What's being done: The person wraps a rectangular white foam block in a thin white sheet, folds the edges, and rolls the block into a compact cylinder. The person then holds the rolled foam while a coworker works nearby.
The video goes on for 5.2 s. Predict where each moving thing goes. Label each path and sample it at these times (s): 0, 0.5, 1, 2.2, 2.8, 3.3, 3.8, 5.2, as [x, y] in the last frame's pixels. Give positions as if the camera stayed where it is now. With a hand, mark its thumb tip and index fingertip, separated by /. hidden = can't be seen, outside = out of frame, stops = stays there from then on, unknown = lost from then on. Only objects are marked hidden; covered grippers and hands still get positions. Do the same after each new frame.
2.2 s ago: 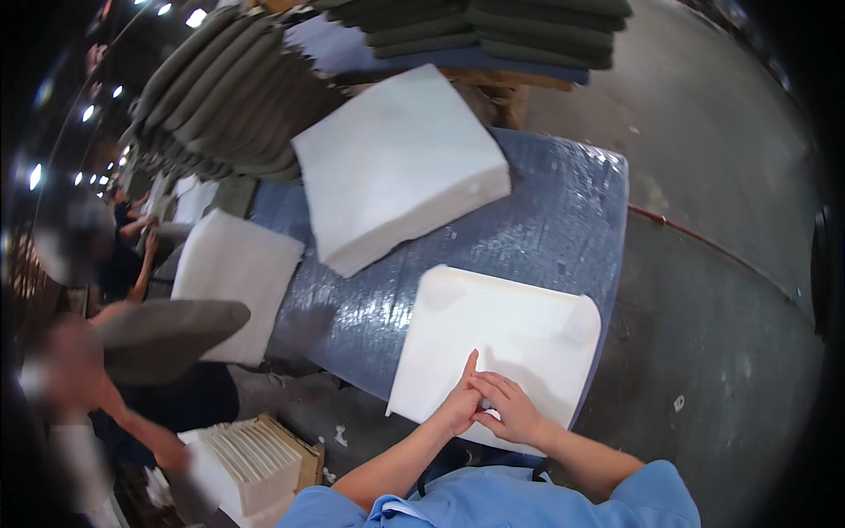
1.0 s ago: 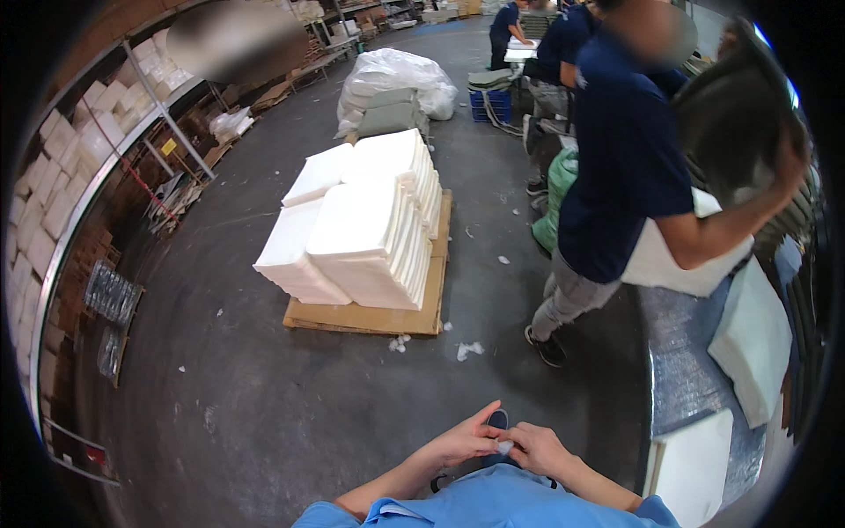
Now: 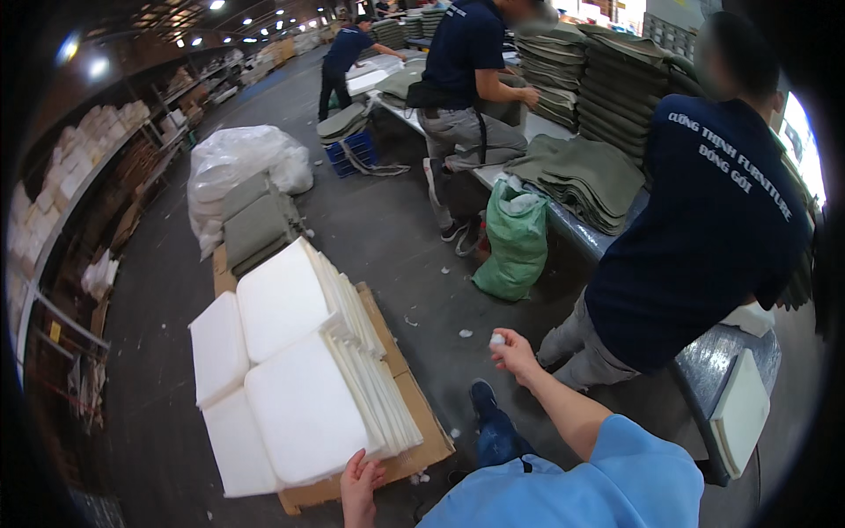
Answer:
small white fiber tuft: [496, 341] [516, 214] hidden hidden hidden hidden hidden hidden
bunch of olive fabric covers: [591, 165] [591, 165] [591, 165] [573, 148] [541, 191] [515, 467] outside hidden
left hand: [376, 464]/[366, 451] [411, 374]/[408, 375] [404, 348]/[400, 356] [410, 371]/[409, 378] [394, 393]/[391, 389] [461, 476]/[460, 446] [599, 521]/[604, 504] [737, 496]/[736, 485]
right hand: [494, 345]/[493, 334] [515, 215]/[520, 211] [542, 194]/[542, 193] [602, 164]/[604, 156] [578, 206]/[580, 192] [571, 445]/[565, 427] outside unknown

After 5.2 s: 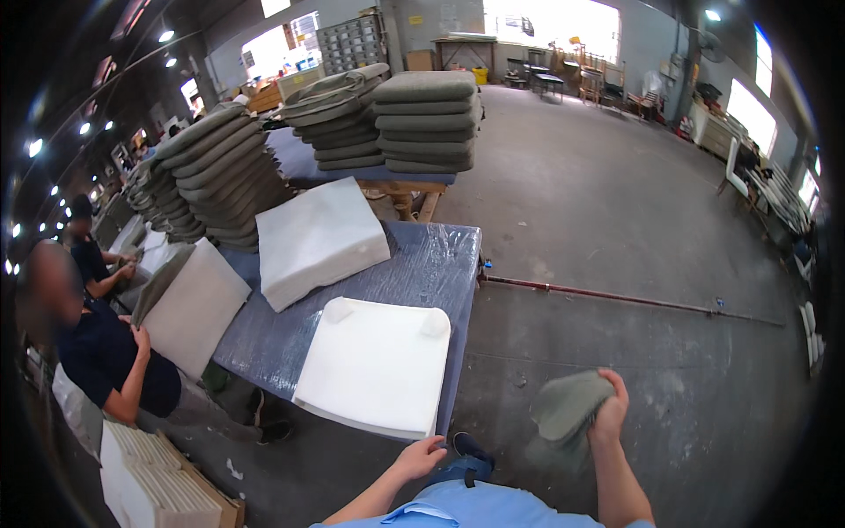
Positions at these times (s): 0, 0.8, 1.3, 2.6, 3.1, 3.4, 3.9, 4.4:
bunch of olive fabric covers: [570, 412] [439, 215] [435, 252] [429, 241] [423, 239] [419, 245] stops
thin white batting sheet: [318, 235] [318, 235] [318, 235] [318, 235] [318, 235] [317, 234] [314, 237] [296, 172]
left hand: [448, 452]/[445, 436] [403, 412]/[397, 410] [458, 311]/[460, 315] [419, 277]/[421, 274] [490, 298]/[486, 296] [455, 311]/[444, 312] [442, 313]/[425, 322] [442, 294]/[428, 298]
right hand: [600, 384]/[600, 368] [491, 249]/[487, 235] [471, 286]/[470, 281] [465, 248]/[466, 245] [425, 240]/[426, 233] [381, 242]/[379, 238] [351, 204]/[353, 205] [332, 108]/[331, 109]

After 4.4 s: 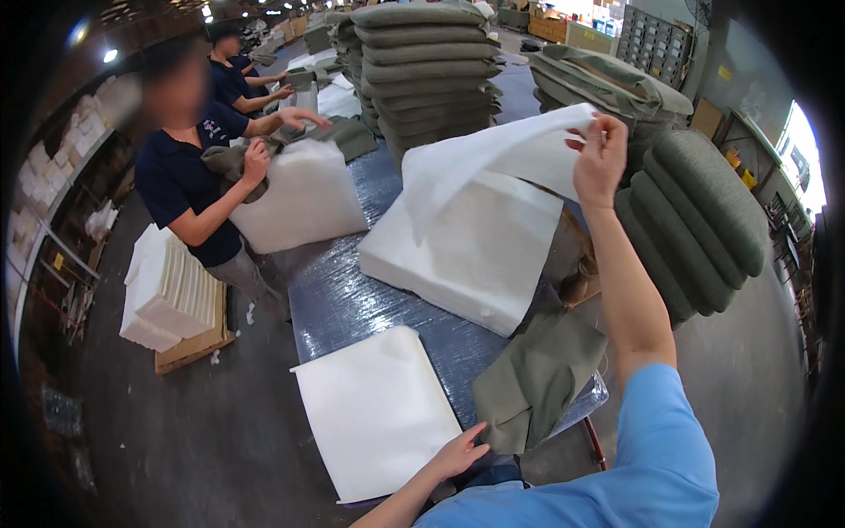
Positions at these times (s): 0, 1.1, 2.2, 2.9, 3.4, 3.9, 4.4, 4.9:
thin white batting sheet: [495, 152] outside [326, 518] [401, 408] [416, 407] [411, 406] stops
left hand: [490, 445]/[484, 422] [438, 498]/[458, 480] [286, 434]/[311, 431] [380, 320]/[395, 313] [381, 335]/[381, 331] [356, 349]/[356, 348] [347, 351]/[346, 348] [343, 350]/[338, 350]

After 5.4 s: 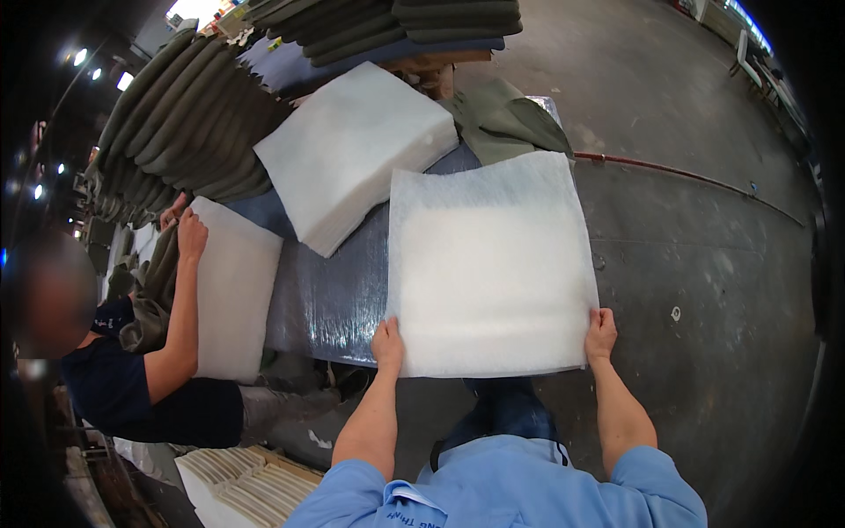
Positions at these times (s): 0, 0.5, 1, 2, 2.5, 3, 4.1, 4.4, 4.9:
left hand: [394, 314]/[392, 325] [374, 284]/[382, 292] [393, 220]/[393, 237] [375, 249]/[391, 266] [390, 255]/[391, 269] [391, 259]/[392, 269] [383, 284]/[386, 294] [380, 285]/[389, 296] [387, 315]/[397, 325]
right hand: [593, 305]/[595, 312] [603, 267]/[597, 274] [569, 199]/[573, 210] [590, 221]/[581, 235] [585, 231]/[583, 245] [587, 237]/[585, 248] [587, 257]/[585, 269] [592, 256]/[582, 267] [588, 283]/[585, 298]

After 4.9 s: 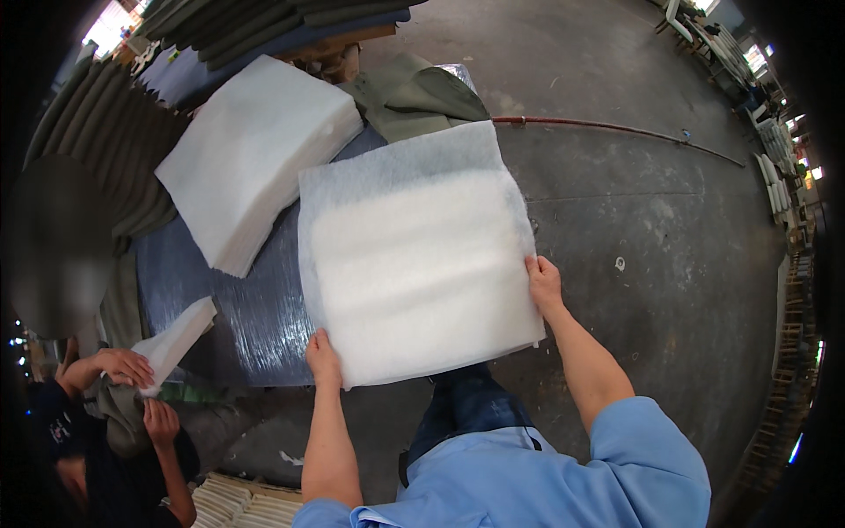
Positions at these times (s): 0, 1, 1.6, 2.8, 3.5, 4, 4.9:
left hand: [319, 326]/[332, 334] [325, 351]/[334, 356] [321, 352]/[331, 354] [288, 257]/[302, 273] [305, 237]/[312, 245] [299, 235]/[312, 246] [310, 249]/[315, 264]
right hand: [526, 254]/[526, 270] [541, 289]/[536, 301] [547, 281]/[534, 294] [521, 186]/[519, 206] [509, 185]/[509, 202] [505, 183]/[509, 202] [511, 202]/[512, 215]

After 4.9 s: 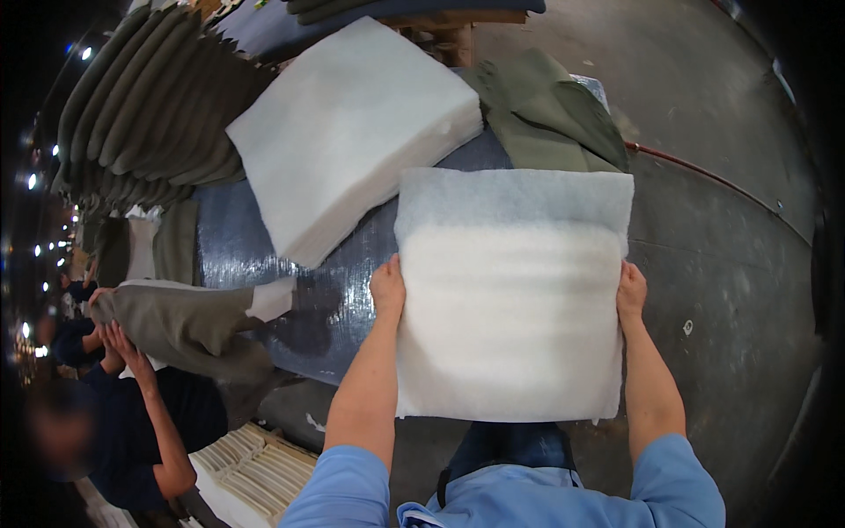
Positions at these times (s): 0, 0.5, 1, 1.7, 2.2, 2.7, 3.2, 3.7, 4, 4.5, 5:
left hand: [394, 253]/[396, 267] [376, 276]/[392, 291] [386, 291]/[394, 300] [374, 315]/[393, 331] [390, 327]/[393, 331] [372, 336]/[389, 350] [386, 349]/[388, 354] [381, 349]/[379, 349] [366, 373]/[366, 363] [406, 353]/[403, 349] [398, 347]/[414, 346]
right hand: [620, 256]/[616, 267] [637, 273]/[616, 288] [619, 283]/[617, 295] [635, 307]/[619, 316] [621, 309]/[617, 323] [630, 326]/[614, 333] [618, 348]/[611, 360] [622, 351]/[617, 359] [641, 369]/[640, 359] [594, 359]/[604, 352] [595, 345]/[593, 354]

